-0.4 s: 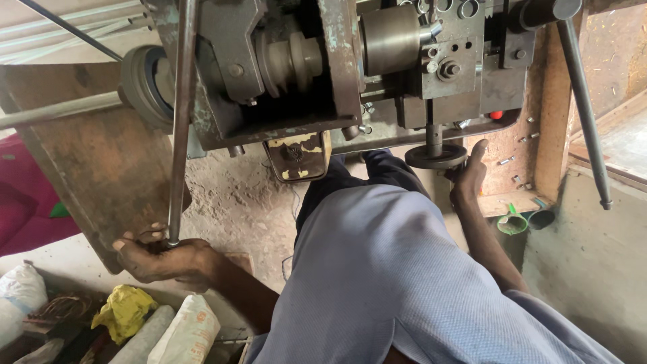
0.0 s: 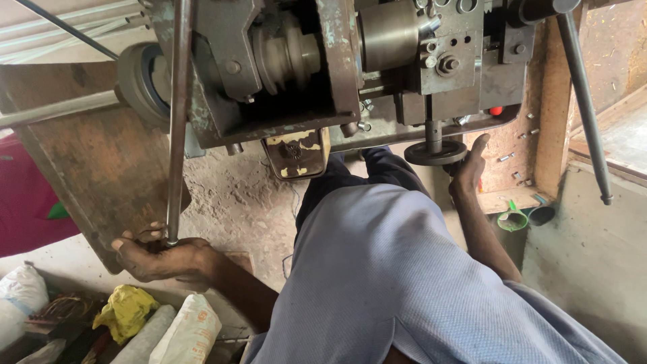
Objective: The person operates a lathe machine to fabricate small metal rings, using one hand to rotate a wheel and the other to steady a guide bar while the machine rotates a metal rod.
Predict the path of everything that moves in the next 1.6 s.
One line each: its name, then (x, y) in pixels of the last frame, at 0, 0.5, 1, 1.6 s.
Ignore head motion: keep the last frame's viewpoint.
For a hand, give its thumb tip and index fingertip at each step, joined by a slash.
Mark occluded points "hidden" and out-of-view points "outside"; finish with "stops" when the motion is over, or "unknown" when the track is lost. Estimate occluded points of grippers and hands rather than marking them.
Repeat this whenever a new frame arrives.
left hand: (116, 245)/(133, 229) (117, 245)/(134, 230) (156, 241)/(134, 251) (115, 245)/(130, 229)
right hand: (489, 137)/(448, 151) (421, 155)/(418, 154) (430, 156)/(420, 151) (416, 163)/(415, 154)

